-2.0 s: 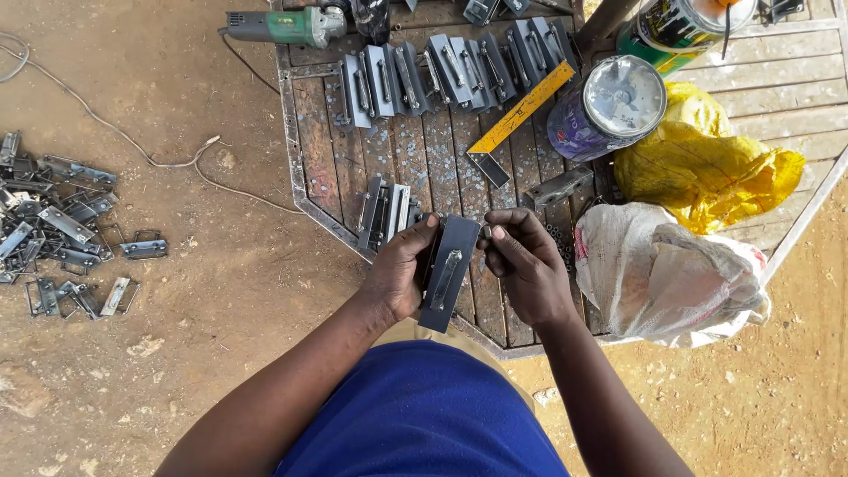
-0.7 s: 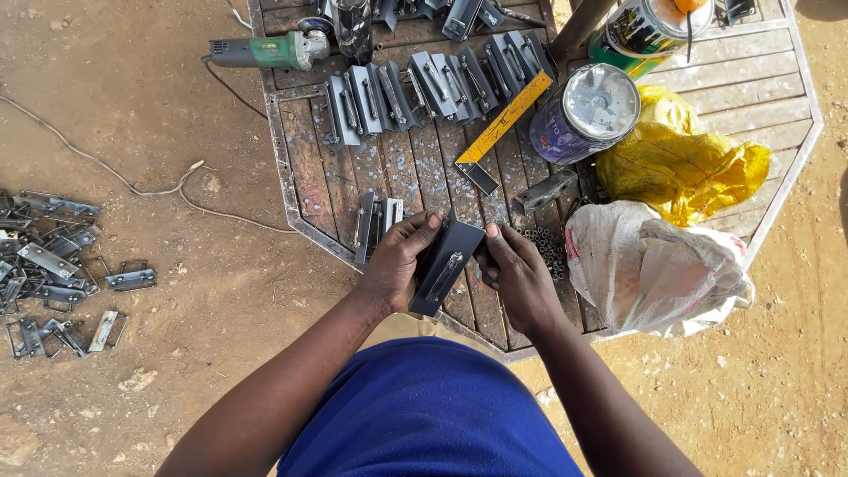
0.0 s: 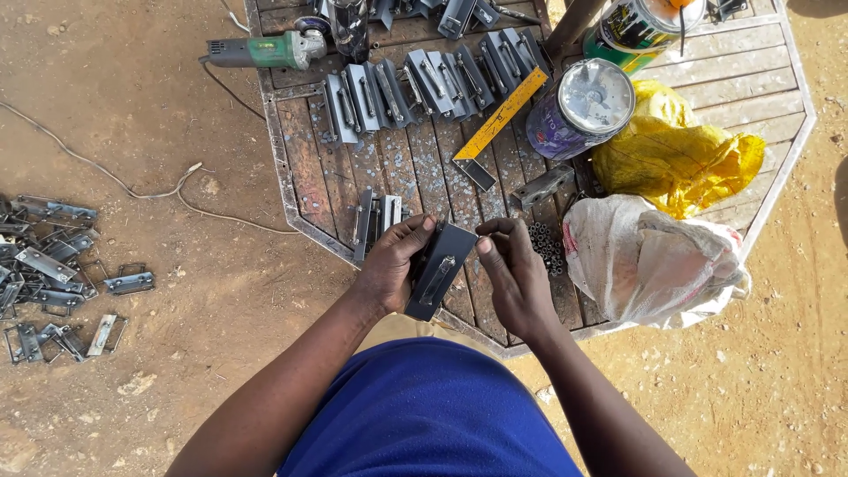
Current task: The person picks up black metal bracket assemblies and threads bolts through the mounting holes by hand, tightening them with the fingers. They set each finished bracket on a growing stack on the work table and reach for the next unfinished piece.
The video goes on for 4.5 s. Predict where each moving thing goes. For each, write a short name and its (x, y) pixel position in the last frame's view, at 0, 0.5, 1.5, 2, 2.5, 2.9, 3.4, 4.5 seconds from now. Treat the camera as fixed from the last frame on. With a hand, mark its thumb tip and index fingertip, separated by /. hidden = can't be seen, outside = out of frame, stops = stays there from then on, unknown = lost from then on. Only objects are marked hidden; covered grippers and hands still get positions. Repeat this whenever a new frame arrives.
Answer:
black metal bracket assembly: (440, 272) (450, 277) (453, 282) (458, 292) (457, 279) (455, 276) (463, 277) (388, 248)
left hand: (434, 219)/(445, 230) (444, 223)/(457, 228) (443, 230)/(460, 235) (452, 238)/(468, 246) (426, 239)/(449, 235) (450, 242)/(445, 243) (466, 244)/(450, 234) (396, 216)/(398, 210)
right hand: (482, 238)/(477, 232) (496, 244)/(487, 255) (501, 237)/(487, 258) (497, 256)/(493, 261) (507, 285)/(495, 259) (506, 313)/(501, 295) (497, 331)/(494, 311) (393, 298)/(399, 315)

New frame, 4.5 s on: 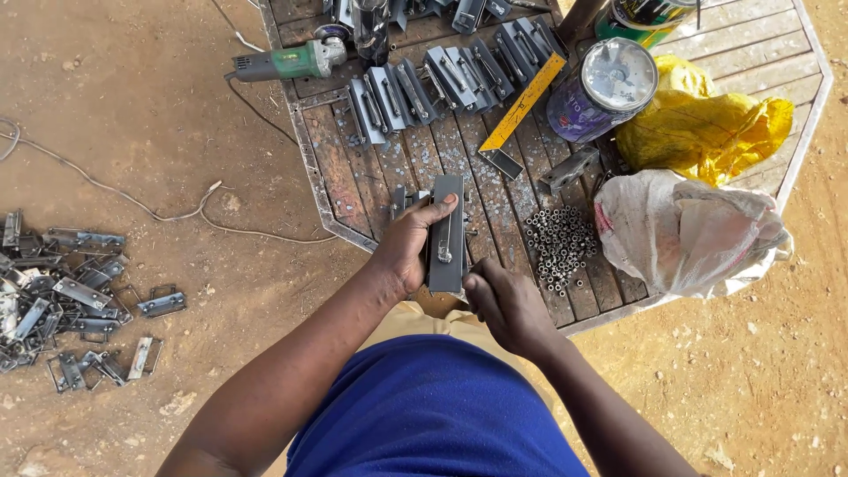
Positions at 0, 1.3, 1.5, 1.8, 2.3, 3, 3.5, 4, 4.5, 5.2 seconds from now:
black metal bracket assembly: (447, 235) (469, 191) (465, 187) (471, 192) (468, 190) (476, 197) (478, 197) (480, 203) (480, 203) hidden
black metal bracket assembly: (366, 111) (366, 111) (366, 111) (366, 111) (366, 111) (366, 111) (366, 106) (355, 106) (427, 155) (514, 201)
left hand: (457, 201)/(450, 198) (476, 154)/(476, 150) (472, 150)/(470, 148) (478, 157)/(479, 157) (477, 155)/(474, 152) (477, 163)/(461, 180) (392, 127)/(376, 127) (377, 104)/(351, 108) (458, 125)/(438, 131) (553, 192)/(540, 186)
right hand: (469, 278)/(472, 296) (491, 241)/(491, 231) (504, 220)/(489, 265) (496, 239)/(498, 233) (493, 217)/(491, 265) (460, 212)/(485, 194) (478, 215)/(487, 195) (490, 225)/(498, 217) (528, 231)/(533, 233) (545, 282)/(575, 281)

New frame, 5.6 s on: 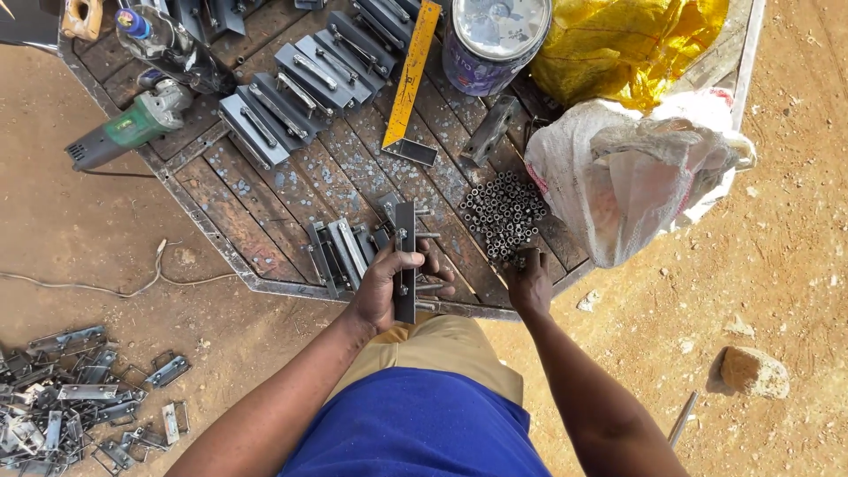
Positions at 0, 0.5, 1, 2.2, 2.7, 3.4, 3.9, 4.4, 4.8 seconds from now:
black metal bracket assembly: (405, 261) (405, 267) (402, 273) (348, 313) (298, 356) (260, 390) (258, 400) (246, 425) (254, 416)
handful of small steel nuts: (521, 261) (525, 260) (534, 273) (416, 263) (388, 291) (371, 302) (375, 307) (358, 322) (358, 325)
left hand: (426, 257)/(430, 246) (424, 265)/(426, 251) (414, 272)/(429, 250) (386, 258)/(401, 262) (352, 283)/(364, 280) (335, 305)/(357, 304) (338, 307)/(357, 310) (330, 317)/(343, 329) (333, 317)/(347, 325)
right hand: (503, 265)/(519, 258) (521, 256)/(522, 251) (540, 257)/(535, 251) (418, 271)/(417, 257) (384, 275)/(406, 313) (364, 315)/(376, 302) (358, 320)/(363, 343) (358, 325)/(372, 323) (355, 329)/(369, 326)

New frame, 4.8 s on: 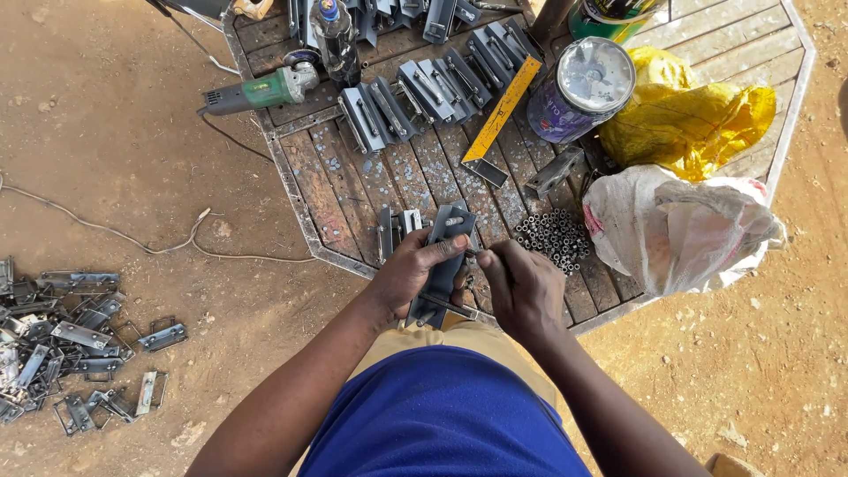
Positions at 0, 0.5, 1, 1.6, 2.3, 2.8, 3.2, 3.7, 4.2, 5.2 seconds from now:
black metal bracket assembly: (441, 266) (443, 263) (426, 249) (425, 251) (439, 242) (435, 242) (435, 243) (434, 247) (437, 246) (446, 239)
handful of small steel nuts: (482, 254) (488, 253) (475, 269) (468, 271) hidden hidden hidden hidden hidden (497, 275)
left hand: (467, 241)/(471, 254) (466, 242)/(475, 254) (445, 212)/(450, 227) (439, 207)/(443, 227) (464, 213)/(462, 223) (462, 207)/(460, 221) (458, 207)/(456, 223) (452, 211)/(454, 223) (455, 208)/(461, 224) (439, 191)/(446, 186)
right hand: (484, 254)/(487, 260) (499, 230)/(478, 275) (479, 272)/(464, 265) (470, 280)/(465, 264) (466, 263)/(485, 300) (475, 256)/(470, 294) (470, 256)/(478, 300) (474, 254)/(473, 300) (466, 282)/(475, 271) (500, 266)/(491, 248)

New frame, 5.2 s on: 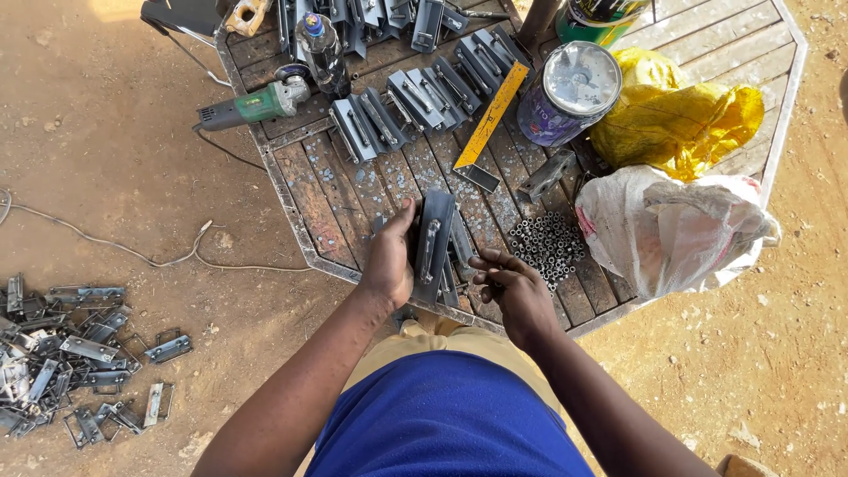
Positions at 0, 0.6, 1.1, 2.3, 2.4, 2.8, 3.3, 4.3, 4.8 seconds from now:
black metal bracket assembly: (433, 248) (444, 270) (451, 282) stops
handful of small steel nuts: (488, 281) (497, 232) (488, 236) hidden hidden hidden hidden hidden hidden
left hand: (423, 201)/(433, 195) (433, 225)/(432, 221) (439, 238)/(440, 230) (446, 237)/(459, 226) (450, 238)/(463, 227) (448, 239)/(462, 227) (449, 240)/(464, 230) (445, 246)/(463, 233) (454, 241)/(474, 229)
right hand: (489, 273)/(481, 254) (503, 237)/(491, 221) (480, 245)/(481, 226) (506, 225)/(488, 255) (494, 240)/(486, 240) (494, 240)/(483, 249) (487, 228)/(496, 266) (489, 238)/(480, 259) (490, 228)/(490, 264)

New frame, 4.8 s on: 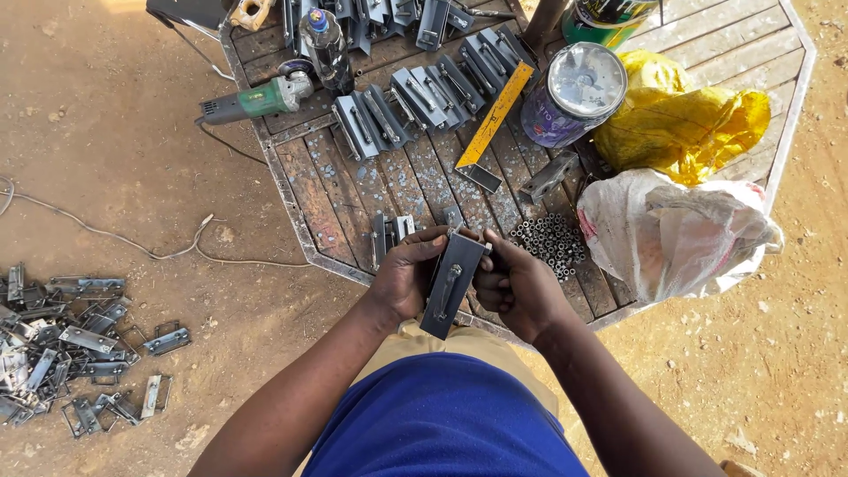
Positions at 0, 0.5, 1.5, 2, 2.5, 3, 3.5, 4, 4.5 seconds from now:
black metal bracket assembly: (452, 285) (429, 249) (433, 263) (429, 270) (418, 273) (416, 266) (420, 264) (478, 251) (515, 243)
left hand: (452, 242)/(473, 230) (439, 225)/(423, 228) (445, 232)/(443, 235) (443, 238)/(439, 233) (432, 241)/(430, 236) (427, 235)/(422, 234) (433, 236)/(426, 238) (488, 228)/(483, 228) (527, 216)/(522, 220)
right hand: (489, 230)/(488, 266) (494, 284)/(481, 272) (459, 303)/(452, 302) (471, 291)/(452, 309) (441, 310)/(437, 311) (445, 313)/(440, 305) (448, 309)/(449, 305) (503, 293)/(497, 298) (559, 267)/(560, 312)

